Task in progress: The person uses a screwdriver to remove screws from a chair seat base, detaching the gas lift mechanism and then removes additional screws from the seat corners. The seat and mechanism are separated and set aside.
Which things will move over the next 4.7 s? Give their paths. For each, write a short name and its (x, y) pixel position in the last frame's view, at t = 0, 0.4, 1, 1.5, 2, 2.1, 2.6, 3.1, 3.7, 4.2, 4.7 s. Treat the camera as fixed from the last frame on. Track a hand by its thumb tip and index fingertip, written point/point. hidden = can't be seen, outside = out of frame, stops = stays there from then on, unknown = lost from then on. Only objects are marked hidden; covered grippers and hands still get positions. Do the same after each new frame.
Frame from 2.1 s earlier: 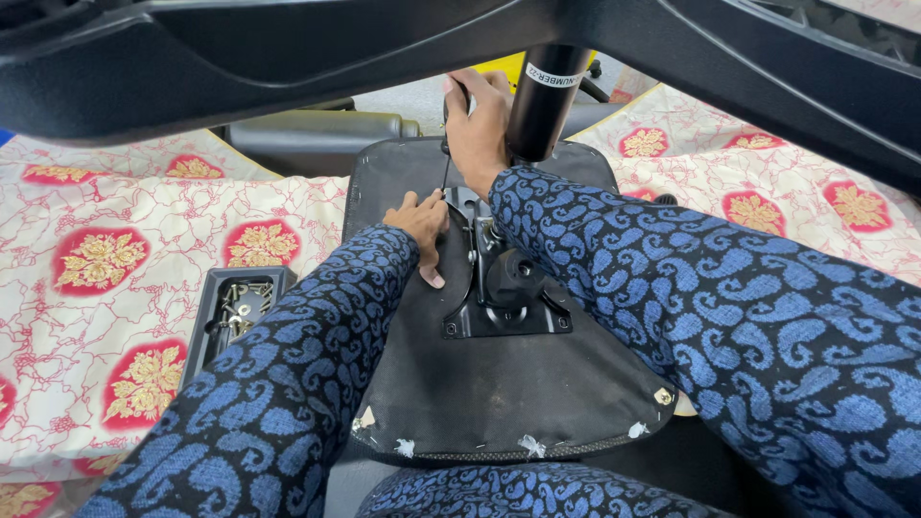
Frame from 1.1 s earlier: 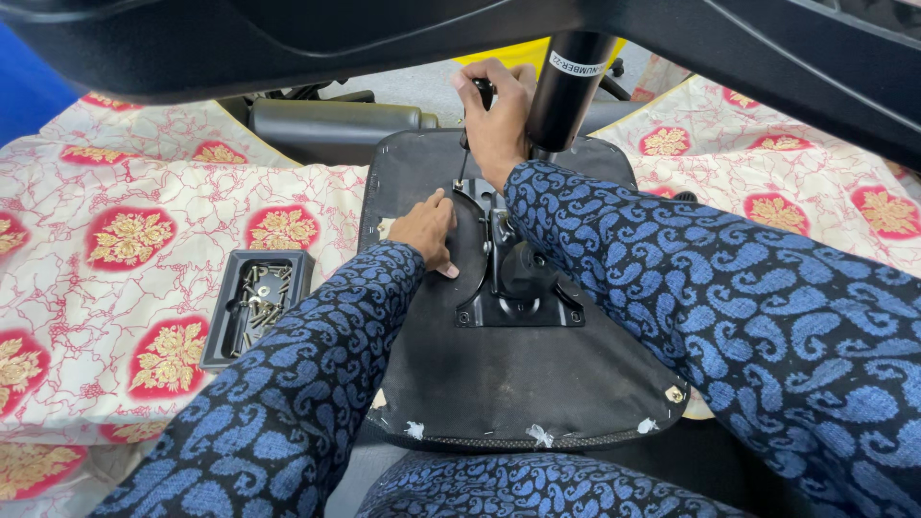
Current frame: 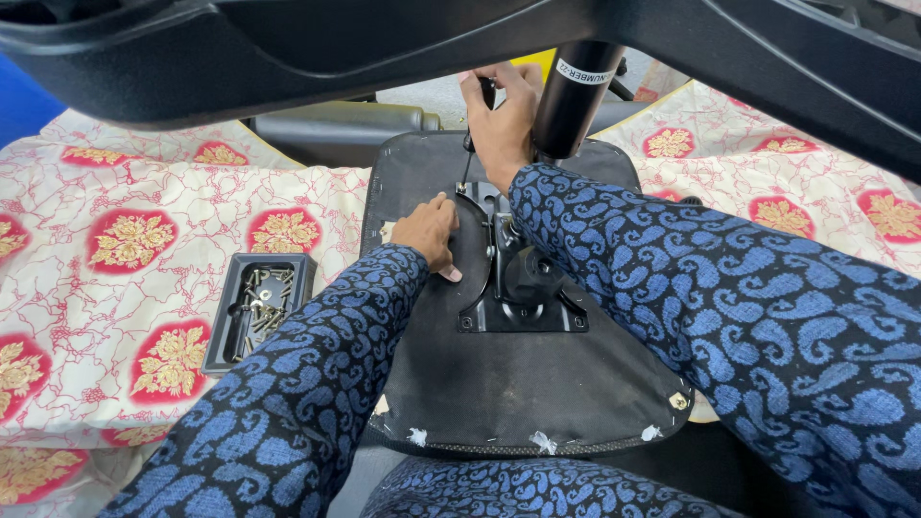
right hand: (466, 79)/(475, 74) (479, 73)/(480, 64) (481, 73)/(482, 55) (474, 76)/(477, 66) (474, 75)/(480, 74) (475, 75)/(478, 69) (470, 74)/(476, 68) (476, 75)/(476, 67) (476, 77)/(480, 67) (487, 76)/(486, 57) (480, 76)/(489, 60)

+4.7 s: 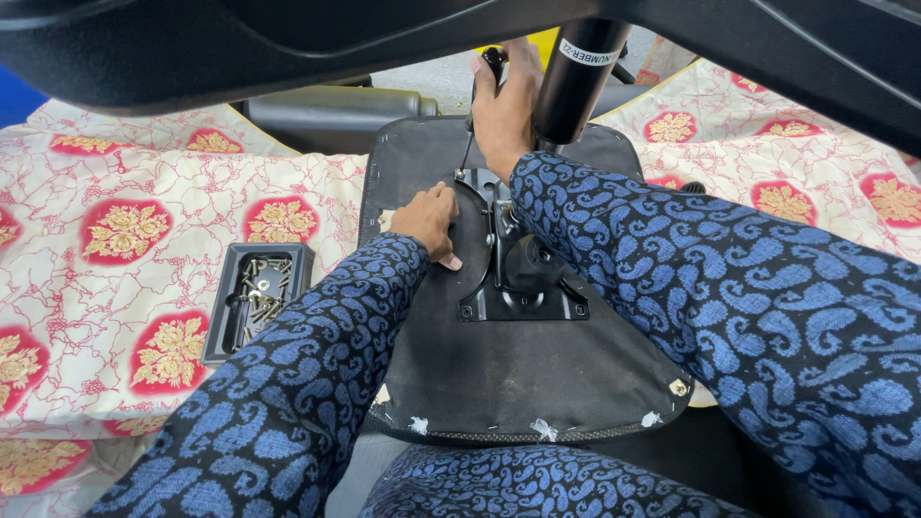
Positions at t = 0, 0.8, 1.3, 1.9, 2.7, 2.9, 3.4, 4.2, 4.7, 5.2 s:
right hand: (477, 60)/(487, 44) (473, 62)/(473, 54) (475, 58)/(476, 52) (478, 53)/(480, 46) (464, 61)/(470, 55) (477, 60)/(477, 48) (469, 62)/(470, 54) (487, 56)/(484, 40) (486, 59)/(483, 46) (465, 62)/(472, 52)

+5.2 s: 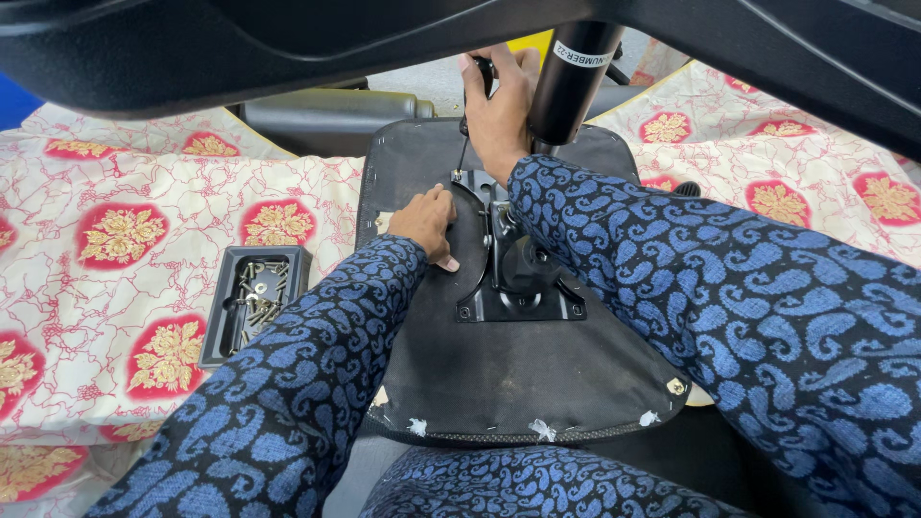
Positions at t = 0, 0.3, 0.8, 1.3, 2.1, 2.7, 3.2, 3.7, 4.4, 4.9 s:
left hand: (451, 270)/(447, 218) (451, 270)/(447, 216) (446, 276)/(450, 213) (444, 274)/(451, 211) (467, 247)/(448, 174) (453, 269)/(447, 189) (448, 279)/(450, 204) stops
right hand: (462, 63)/(469, 52) (473, 59)/(471, 47) (479, 62)/(480, 36) (472, 59)/(476, 44) (458, 58)/(466, 44) (464, 60)/(468, 45) (450, 60)/(465, 58) (454, 62)/(462, 52) (462, 62)/(464, 50) (466, 61)/(470, 47)

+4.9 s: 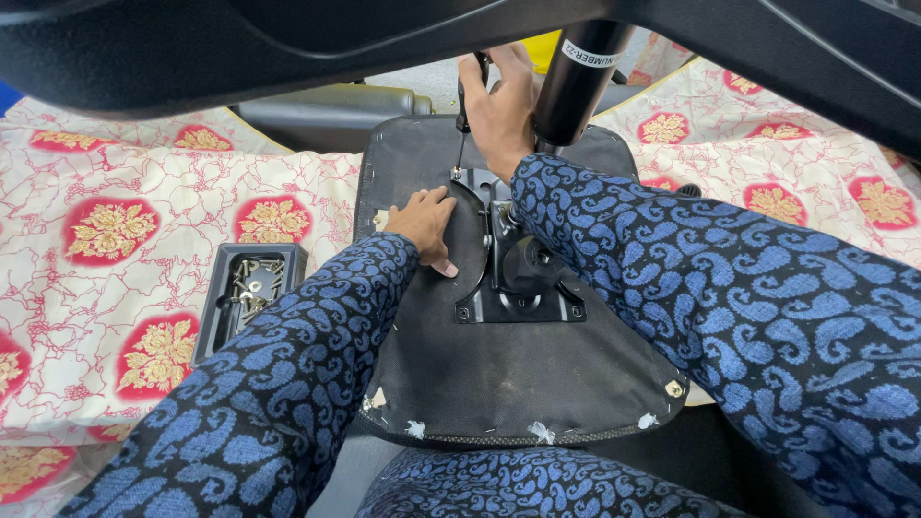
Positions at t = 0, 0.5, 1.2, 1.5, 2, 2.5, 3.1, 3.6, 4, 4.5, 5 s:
black-handled screwdriver: (465, 112) (468, 112) (468, 112) (466, 113) (466, 114) (468, 112) (467, 113) (465, 113) (464, 112) (472, 132) (623, 177)
right hand: (466, 60)/(470, 45) (481, 53)/(474, 41) (478, 52)/(474, 41) (465, 56)/(471, 45) (464, 57)/(468, 50) (480, 55)/(482, 40) (472, 57)/(473, 38) (470, 58)/(473, 40) (451, 84)/(457, 61) (467, 120)/(471, 85) (730, 156)/(721, 140)

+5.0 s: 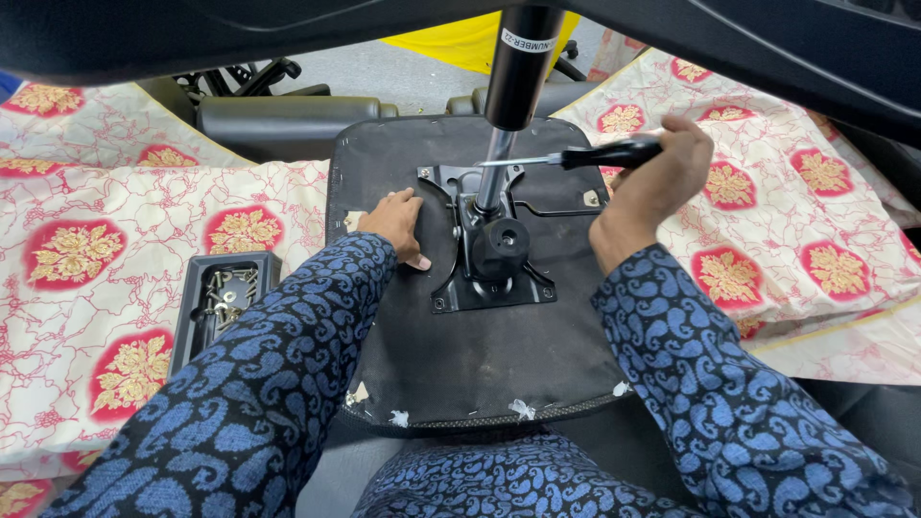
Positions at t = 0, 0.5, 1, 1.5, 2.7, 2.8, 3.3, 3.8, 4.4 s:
black-handled screwdriver: (576, 157) (719, 216) (689, 252) hidden (664, 248) stops
left hand: (423, 270)/(418, 201) (423, 270)/(415, 205) (419, 272)/(411, 206) (419, 272)/(411, 204) (416, 178)/(413, 167) (416, 176)/(410, 163) (408, 174)/(413, 168) (408, 169)/(417, 164) (412, 168)/(415, 165)
right hand: (674, 134)/(666, 120) (774, 258)/(752, 247) (747, 292)/(730, 288) (655, 178)/(627, 205) (431, 165)/(427, 161) stops

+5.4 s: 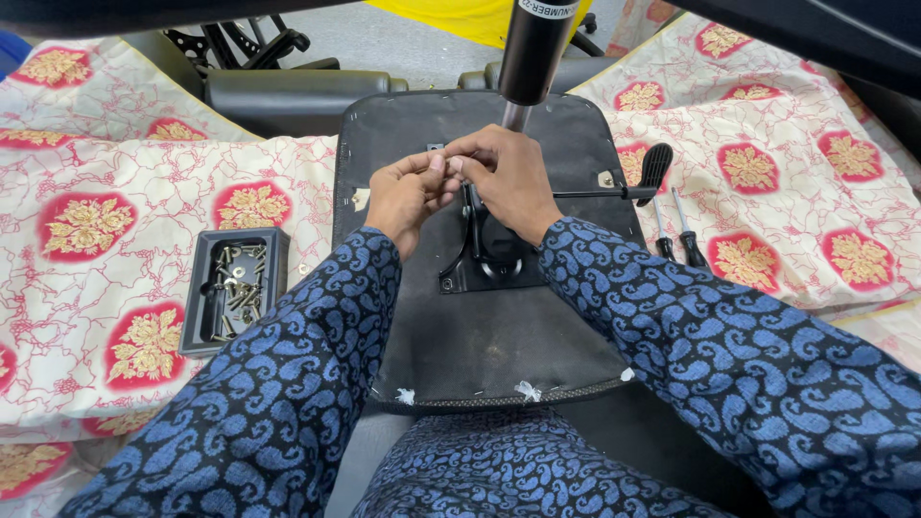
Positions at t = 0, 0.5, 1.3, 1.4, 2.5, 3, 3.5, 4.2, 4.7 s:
small silver screw: (448, 164) (452, 178) (226, 275) hidden hidden hidden hidden hidden hidden
gas lift mechanism with chair base: (522, 96) (522, 96) (522, 96) (522, 96) (520, 96) (634, 97) (757, 102) (780, 103) (785, 106)
left hand: (441, 158)/(450, 159) (443, 185)/(451, 178) (237, 276)/(223, 278) (265, 234)/(254, 234) (577, 70)/(526, 45) (728, 37)/(675, 1) (880, 58)/(835, 15) (901, 58)/(845, 18) (902, 68)/(856, 27)
right hand: (458, 158)/(452, 148) (461, 176)/(464, 171) (514, 178)/(515, 180) (507, 194)/(513, 188) (492, 241)/(530, 201) (614, 207)/(662, 182) (725, 209)/(768, 194) (765, 199)/(800, 180) (773, 195)/(805, 178)

